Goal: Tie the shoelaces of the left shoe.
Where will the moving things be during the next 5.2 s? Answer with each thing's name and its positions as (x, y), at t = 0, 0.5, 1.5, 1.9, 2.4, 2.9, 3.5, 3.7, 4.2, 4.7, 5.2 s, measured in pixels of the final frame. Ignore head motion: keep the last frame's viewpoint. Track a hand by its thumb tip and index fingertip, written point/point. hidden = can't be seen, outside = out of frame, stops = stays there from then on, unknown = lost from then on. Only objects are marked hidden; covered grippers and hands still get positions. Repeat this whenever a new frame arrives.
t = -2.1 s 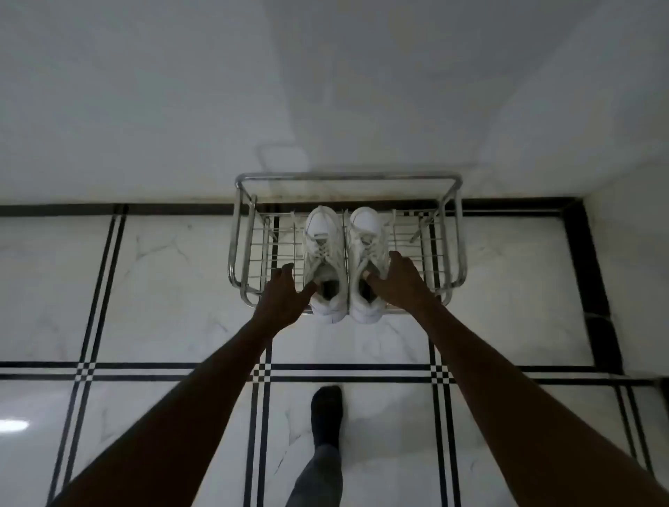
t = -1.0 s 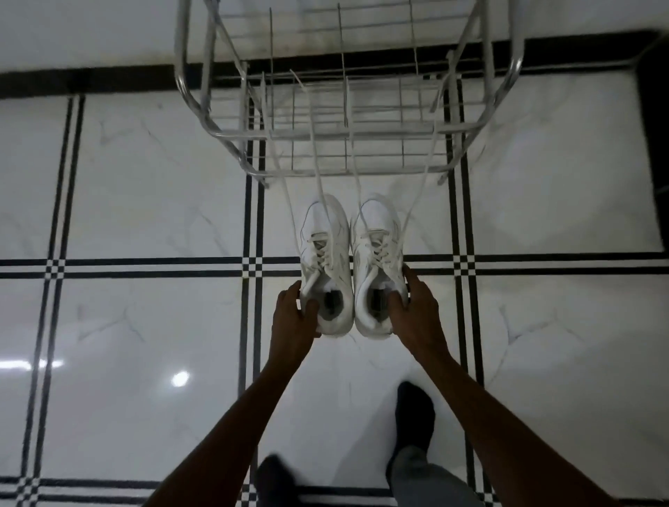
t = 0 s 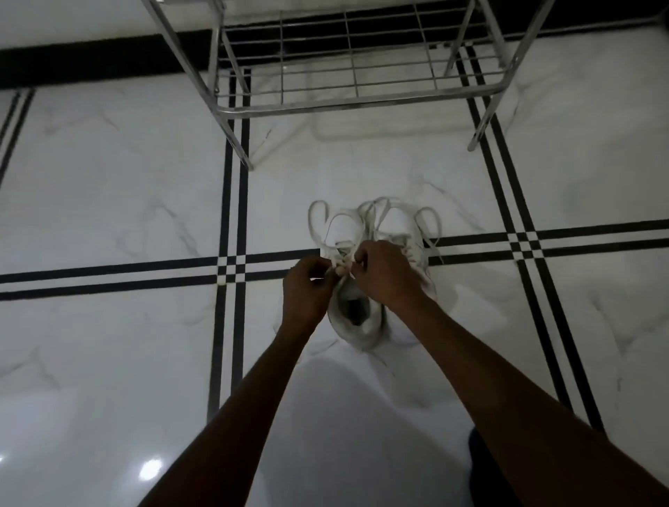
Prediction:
white sneaker: (351, 282) (348, 289) (346, 300) (343, 302) (344, 290) (345, 289) (334, 296) (332, 300) (332, 313) stops
left hand: (339, 269)/(332, 269) (321, 273)/(320, 272) (329, 248)/(334, 253) (282, 236)/(300, 256) (267, 263)/(258, 259) (290, 288)/(295, 280) (294, 291)/(304, 291) (296, 296)/(303, 297) (296, 245)/(311, 265) (311, 262)/(325, 244) (325, 263)/(309, 246)
right hand: (354, 263)/(357, 265) (365, 252)/(373, 256) (346, 251)/(348, 247) (349, 229)/(343, 244) (375, 248)/(385, 235) (388, 267)/(385, 268) (364, 278)/(362, 283) (367, 285)/(362, 284) (353, 236)/(342, 254) (332, 255)/(336, 247) (330, 250)/(330, 255)

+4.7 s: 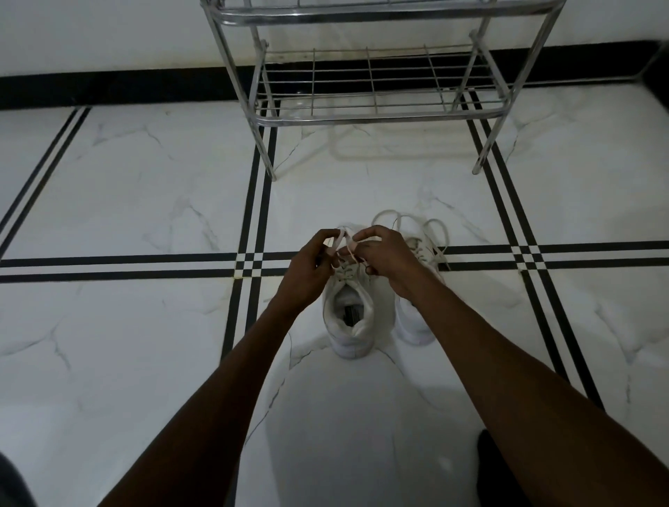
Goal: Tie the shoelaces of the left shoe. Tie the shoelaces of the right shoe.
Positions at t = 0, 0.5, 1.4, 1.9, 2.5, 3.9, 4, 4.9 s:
white sneaker: (348, 296) (350, 296) (347, 293) (344, 288) (348, 289) (336, 269) stops
white sneaker: (419, 263) (419, 263) (419, 263) (419, 263) (419, 263) (428, 286) (429, 286) (397, 296)
left hand: (330, 251)/(343, 236) (343, 253)/(328, 238) (325, 260)/(329, 256) (289, 284)/(295, 277) (326, 275)/(329, 272) (432, 253)/(419, 269) (430, 257)/(416, 257) (382, 262)/(378, 267)
right hand: (349, 246)/(353, 241) (347, 241)/(347, 248) (367, 258)/(373, 255) (411, 288)/(408, 276) (374, 272)/(372, 276) (438, 249)/(447, 271) (429, 255)/(431, 263) (411, 262)/(399, 263)

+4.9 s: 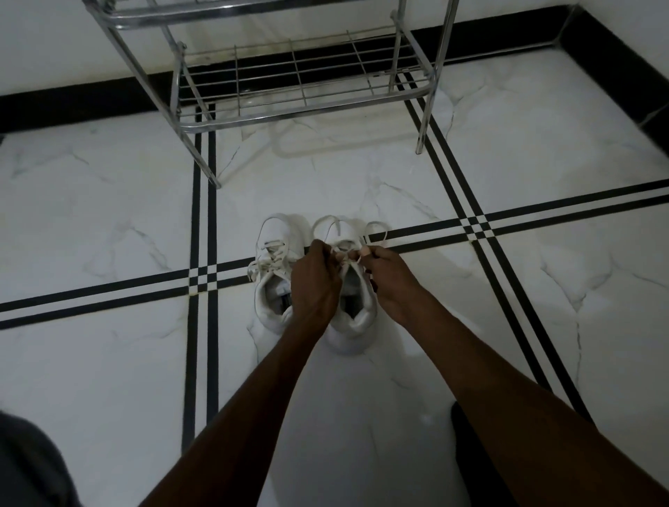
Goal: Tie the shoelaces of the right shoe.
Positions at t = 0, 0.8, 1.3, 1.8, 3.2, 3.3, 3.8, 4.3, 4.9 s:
white sneaker: (351, 287) (343, 298) (357, 298) (360, 289) (356, 291) (355, 290) (356, 283) (357, 281) (354, 276)
left hand: (331, 256)/(329, 261) (333, 215)/(342, 229) (339, 215)/(340, 238) (335, 238)/(343, 234) (329, 268)/(338, 271) (328, 264)/(332, 271) (307, 279)/(317, 276) (312, 276)/(330, 268) (309, 275)/(324, 259)
right hand: (361, 251)/(349, 254) (341, 253)/(332, 250) (335, 255)/(337, 247) (360, 228)/(360, 223) (370, 271)/(363, 261) (369, 268)/(363, 263) (387, 270)/(389, 267) (373, 259)/(369, 263) (389, 270)/(380, 268)

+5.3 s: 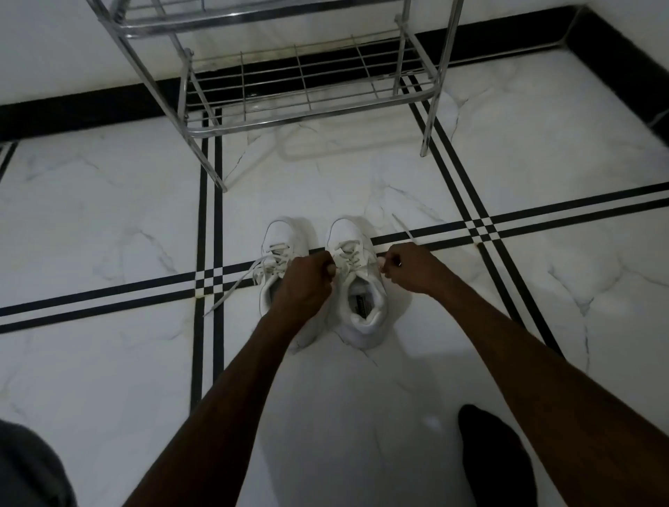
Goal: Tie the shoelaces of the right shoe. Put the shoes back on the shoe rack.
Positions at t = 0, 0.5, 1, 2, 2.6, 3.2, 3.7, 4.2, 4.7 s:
white sneaker: (276, 273) (276, 273) (276, 273) (276, 273) (276, 273) (276, 273) (276, 273) (287, 284) (297, 276)
white sneaker: (356, 282) (359, 284) (360, 286) (359, 285) (356, 282) (359, 281) (358, 280) (356, 281) (347, 272)
left hand: (321, 275)/(332, 276) (335, 226)/(346, 236) (346, 245)/(335, 232) (335, 250)/(333, 222) (301, 275)/(309, 268) (307, 281)/(322, 257) (314, 280)/(331, 270) (293, 256)/(265, 238) (294, 292)/(282, 277)
right hand: (384, 265)/(388, 272) (371, 232)/(357, 224) (353, 239)/(351, 237) (351, 244)/(353, 238) (397, 263)/(400, 262) (388, 260)/(391, 242) (395, 262)/(386, 256) (362, 284)/(374, 265) (359, 281)/(366, 276)

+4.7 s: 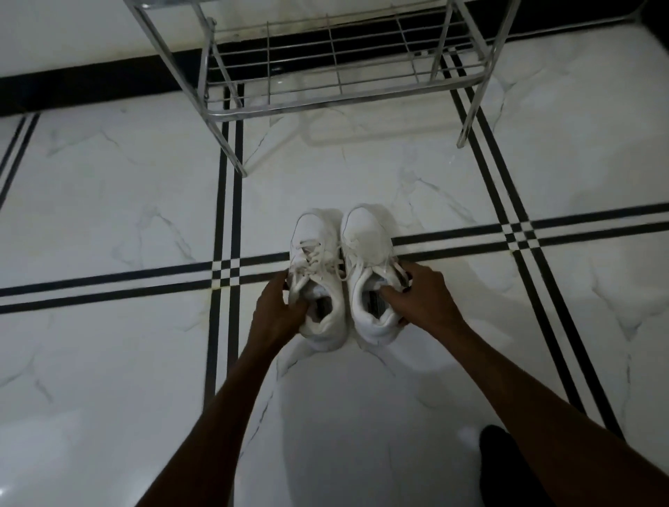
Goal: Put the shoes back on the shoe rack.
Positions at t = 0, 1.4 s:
white sneaker: (318, 279) outside
white sneaker: (370, 275) outside
left hand: (313, 294)/(301, 276) outside
right hand: (383, 286)/(391, 281) outside

